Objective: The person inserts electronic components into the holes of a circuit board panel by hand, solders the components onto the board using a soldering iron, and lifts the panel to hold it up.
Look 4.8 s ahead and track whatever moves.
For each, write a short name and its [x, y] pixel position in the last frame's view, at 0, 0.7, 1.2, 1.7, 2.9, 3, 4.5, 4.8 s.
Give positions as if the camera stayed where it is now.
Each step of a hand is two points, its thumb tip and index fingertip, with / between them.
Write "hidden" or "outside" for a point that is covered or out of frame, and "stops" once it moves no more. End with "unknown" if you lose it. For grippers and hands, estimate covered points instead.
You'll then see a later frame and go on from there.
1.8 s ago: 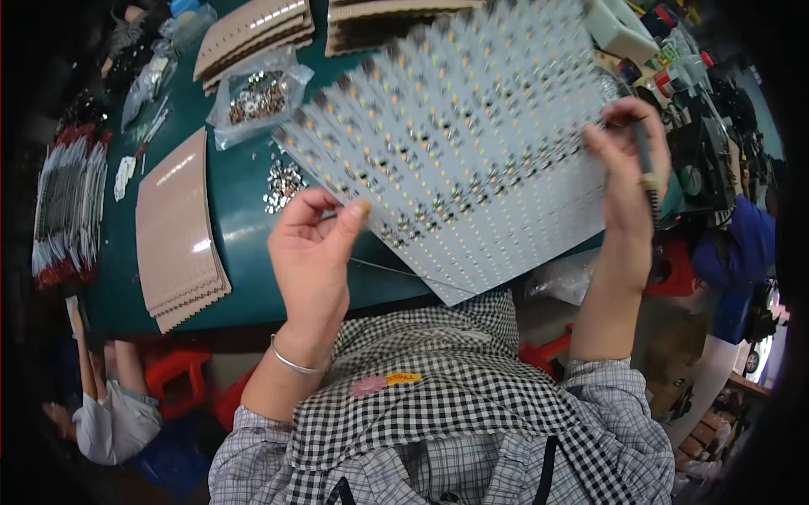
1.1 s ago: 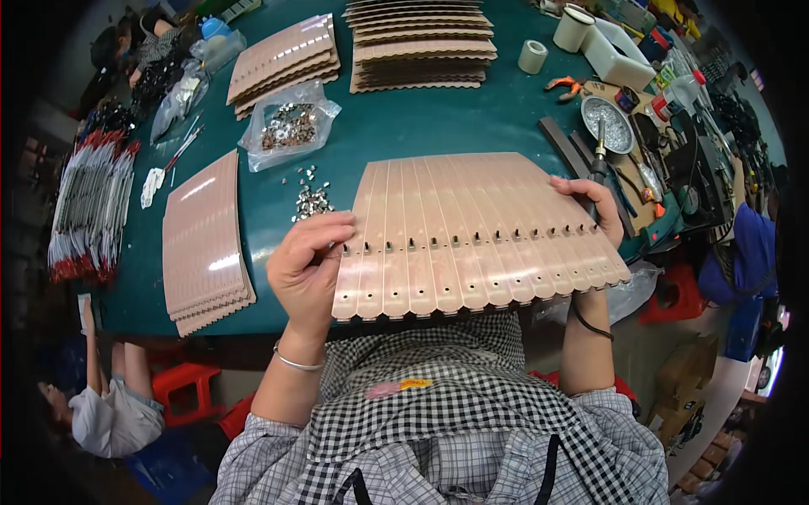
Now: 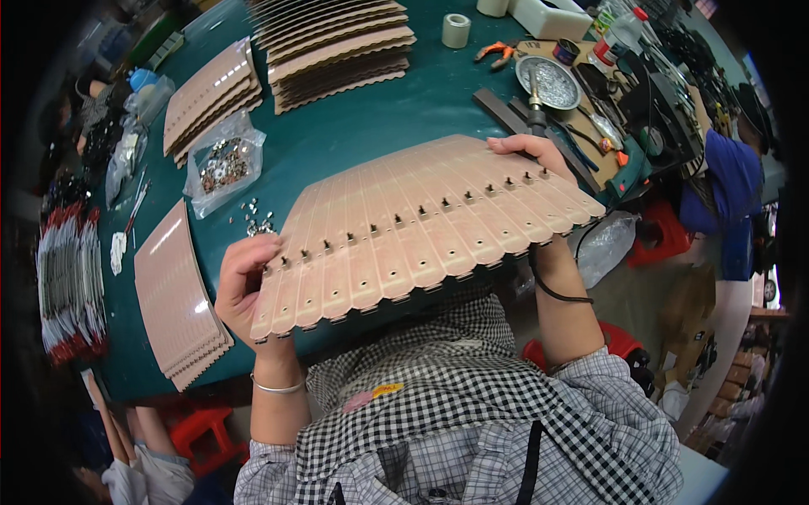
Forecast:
pink and white circuit panel with soldered switches: [411, 225] [419, 203] [441, 197] [298, 197] [160, 92] [177, 85] [190, 105] [190, 105]
soldering iron: [537, 120] [551, 124] [572, 119] [578, 111] stops
thin solder wire: hidden hidden hidden hidden [236, 437] [257, 454] hidden hidden
pink circuit panel with scalloped edge: [172, 288] [172, 288] [172, 288] [172, 288] [172, 288] [172, 288] [156, 279] [320, 151]
left hand: [285, 264]/[275, 251] [259, 273]/[273, 246] [310, 302]/[312, 270] [222, 345]/[202, 310] [167, 463]/[161, 453] [178, 475]/[175, 467] [150, 373]/[134, 370] [210, 340]/[195, 318]
right hand: [510, 173]/[506, 147] [510, 166]/[520, 152] [520, 169]/[544, 138] [561, 87]/[546, 86] [232, 56]/[225, 57] [237, 50]/[231, 51] [191, 291]/[180, 273] [441, 162]/[428, 127]

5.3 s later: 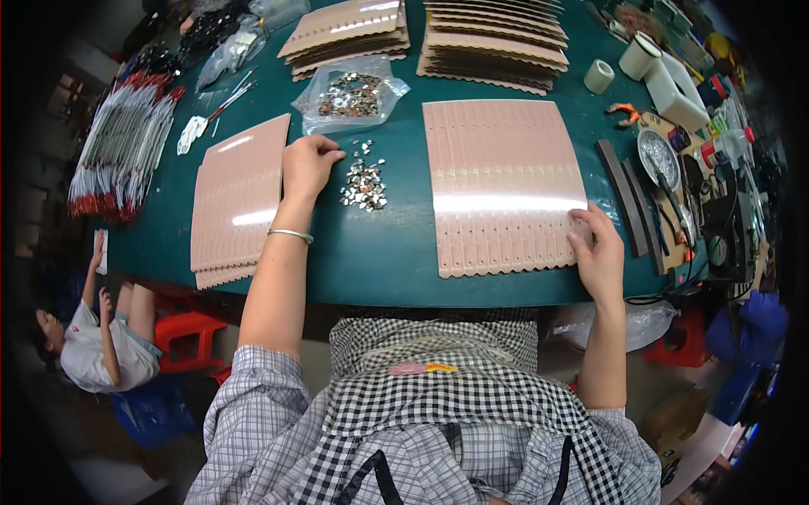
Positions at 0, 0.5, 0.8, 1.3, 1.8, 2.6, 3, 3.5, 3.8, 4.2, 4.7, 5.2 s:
small metal switch: [344, 153] [473, 224] [494, 236] [573, 221] [575, 222] [569, 226] hidden hidden hidden hidden hidden [571, 222]
small metal switch: hidden hidden hidden hidden [367, 143] [409, 181] [488, 228] [554, 220] [575, 223] [569, 221] [560, 224] hidden
small metal switch: hidden hidden hidden hidden hidden hidden hidden hidden hidden [383, 158] [385, 154] [499, 237]
left hand: [340, 156]/[333, 147] [459, 221]/[466, 222] [483, 239]/[488, 234] [362, 144]/[353, 142] [359, 141]/[353, 137] [394, 184]/[397, 172] [471, 233]/[474, 221] [413, 172]/[411, 158] [368, 157]/[361, 153] [376, 158]/[373, 151] [379, 149]/[378, 153] [497, 240]/[497, 221]
right hand: [578, 236]/[578, 212] [502, 246]/[504, 230] [500, 243]/[502, 236] [575, 229]/[579, 225] [577, 230]/[580, 226] [574, 229]/[579, 227] [573, 232]/[575, 215] [559, 232]/[559, 227] [580, 227]/[583, 223] [573, 228]/[576, 224] [567, 230]/[570, 227] [508, 245]/[510, 234]

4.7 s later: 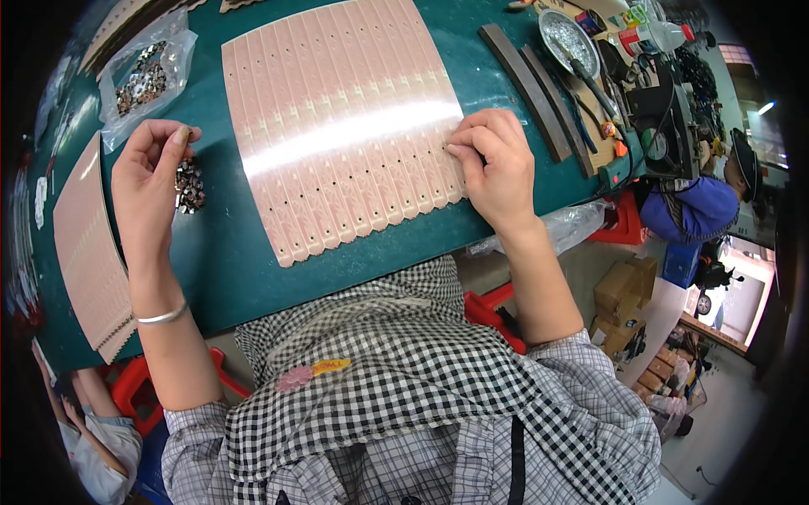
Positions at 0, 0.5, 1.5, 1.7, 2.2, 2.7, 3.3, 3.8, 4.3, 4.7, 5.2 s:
small metal switch: [192, 131] [346, 202] [453, 146] [445, 144] [439, 150] hidden hidden hidden hidden hidden hidden
small metal switch: hidden hidden [185, 133] [185, 141] [285, 191] [361, 220] [436, 146] [421, 149] [423, 152] [434, 141] [434, 140]
small metal switch: hidden hidden hidden hidden hidden hidden hidden [177, 144] [220, 166] [277, 197] [291, 206]
left hand: [182, 129]/[186, 134] [350, 205]/[344, 175] [177, 135]/[176, 136] [175, 143]/[181, 144] [274, 190]/[275, 182] [343, 227]/[340, 197] [182, 161]/[178, 152] [168, 145]/[168, 142] [208, 176]/[211, 162] [266, 203]/[267, 192] [279, 214]/[282, 203]
right hand: [459, 147]/[463, 143] [372, 203]/[368, 189] [466, 149]/[469, 141] [456, 149]/[459, 141] [454, 152]/[457, 143] [378, 223]/[380, 216] [445, 151]/[450, 143] [433, 151]/[434, 144] [438, 152]/[434, 147] [442, 147]/[446, 145] [445, 145]/[448, 144]

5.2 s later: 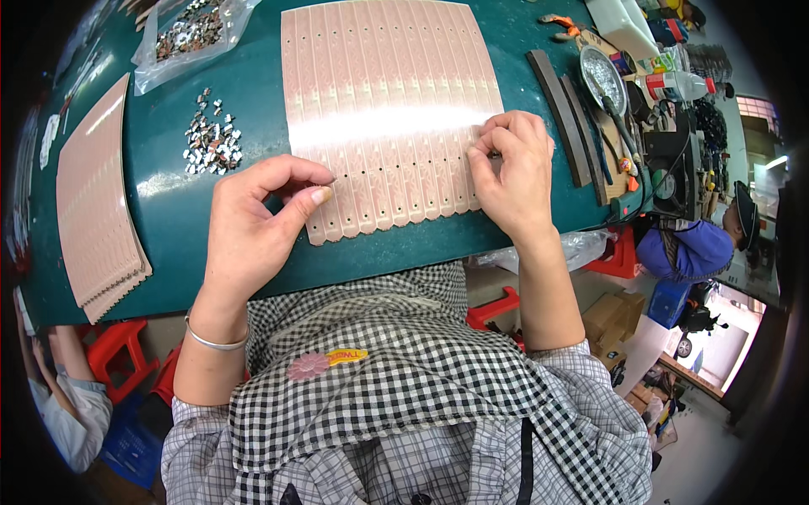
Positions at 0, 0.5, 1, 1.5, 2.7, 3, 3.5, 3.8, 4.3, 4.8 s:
small metal switch: [331, 184] [339, 186] [379, 213] [457, 160] [456, 155] hidden hidden hidden hidden hidden
small metal switch: hidden hidden hidden hidden [228, 129] [342, 188] [375, 197] [380, 197] [447, 155] [434, 156]
left hand: [318, 191]/[323, 179] [324, 197]/[330, 180] [372, 221]/[367, 200] [274, 161]/[269, 131] [217, 133]/[228, 129] [331, 180]/[333, 163] [363, 196]/[374, 190] [366, 194]/[379, 193] [242, 163]/[236, 146] [248, 157]/[236, 152]
right hand: [482, 153]/[485, 152] [474, 153]/[477, 151] [399, 215]/[406, 202] [465, 168]/[471, 162] [469, 156]/[472, 151] [385, 193]/[385, 181] [378, 218]/[389, 207] [388, 203]/[394, 196] [455, 159]/[459, 154] [443, 157]/[450, 153]

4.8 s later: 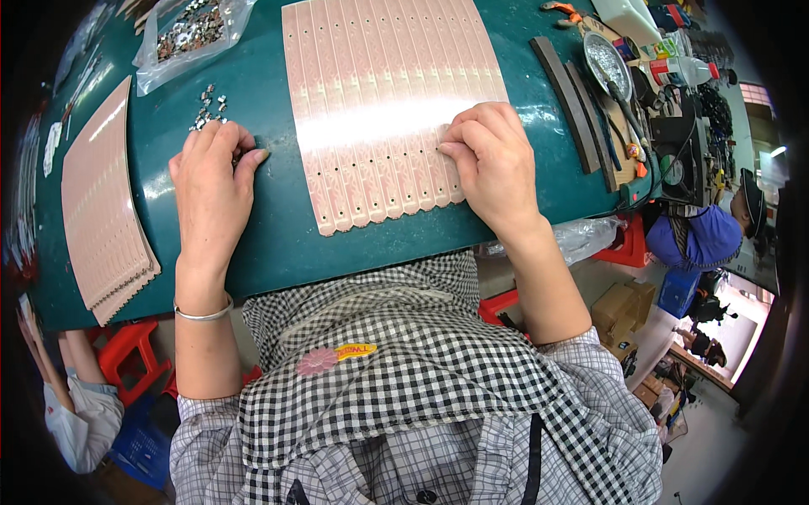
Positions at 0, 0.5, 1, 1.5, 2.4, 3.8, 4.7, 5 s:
small metal switch: [265, 151] [277, 141] [378, 205] [441, 142] [428, 147] [421, 147] hidden hidden
small metal switch: hidden hidden hidden hidden hidden [250, 153] [288, 152] [336, 192]
left hand: [254, 153]/[242, 148] [268, 146]/[262, 136] [365, 204]/[367, 193] [244, 144]/[236, 134] [249, 140]/[247, 129] [240, 161]/[228, 151] [279, 164]/[283, 148] [326, 197]/[327, 175]
right hand: [450, 145]/[457, 141] [439, 148]/[441, 133] [383, 210]/[387, 197] [451, 145]/[454, 140] [437, 148]/[442, 144] [433, 152]/[434, 144] [385, 170]/[383, 155] [349, 201]/[348, 185]

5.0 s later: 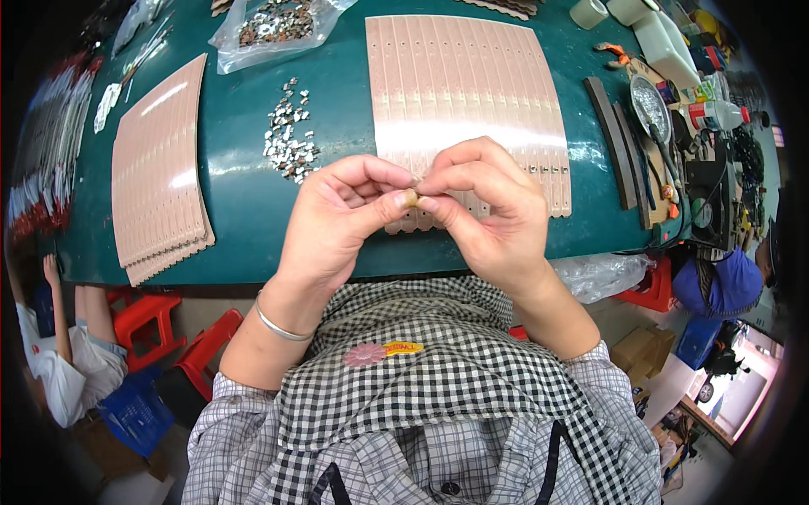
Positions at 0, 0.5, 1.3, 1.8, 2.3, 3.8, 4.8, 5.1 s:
small metal switch: [416, 193] [432, 192] [476, 167] [473, 171] hidden hidden hidden hidden
small metal switch: hidden hidden hidden hidden hidden [347, 156] [340, 133] [375, 149]
left hand: [406, 196]/[408, 177] [418, 198]/[424, 180] [305, 161]/[298, 145] [305, 147]/[299, 142] [379, 152]/[388, 148] [337, 159]/[329, 150] [330, 138]/[327, 126] [365, 157]/[366, 146]
right hand: [427, 203]/[431, 188] [447, 209]/[450, 199] [485, 172]/[490, 167] [480, 175]/[482, 170] [485, 174]/[487, 161] [483, 160]/[486, 154] [465, 166]/[469, 163] [465, 170]/[469, 167]

